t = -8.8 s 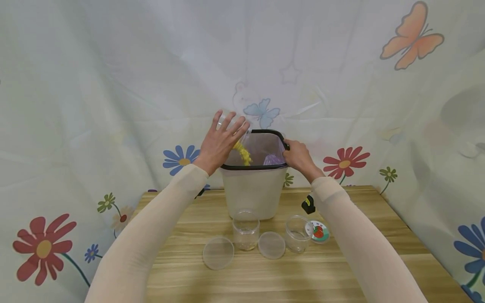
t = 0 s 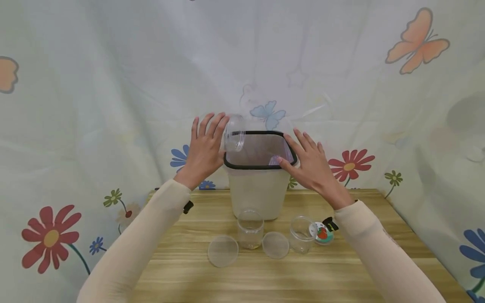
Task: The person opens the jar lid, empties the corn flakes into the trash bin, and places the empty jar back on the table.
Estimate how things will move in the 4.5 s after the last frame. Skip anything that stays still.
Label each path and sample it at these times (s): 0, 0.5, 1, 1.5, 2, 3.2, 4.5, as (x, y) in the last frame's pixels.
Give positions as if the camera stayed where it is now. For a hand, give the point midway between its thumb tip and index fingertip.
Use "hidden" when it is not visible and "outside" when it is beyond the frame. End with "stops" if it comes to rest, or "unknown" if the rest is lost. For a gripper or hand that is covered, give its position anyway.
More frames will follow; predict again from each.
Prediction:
clear plastic jar: (230, 133) (221, 142) (212, 153) (205, 173) (209, 193) (214, 214) (212, 218)
left hand: (229, 133) (222, 145) (215, 155) (208, 174) (212, 194) (216, 212) (214, 218)

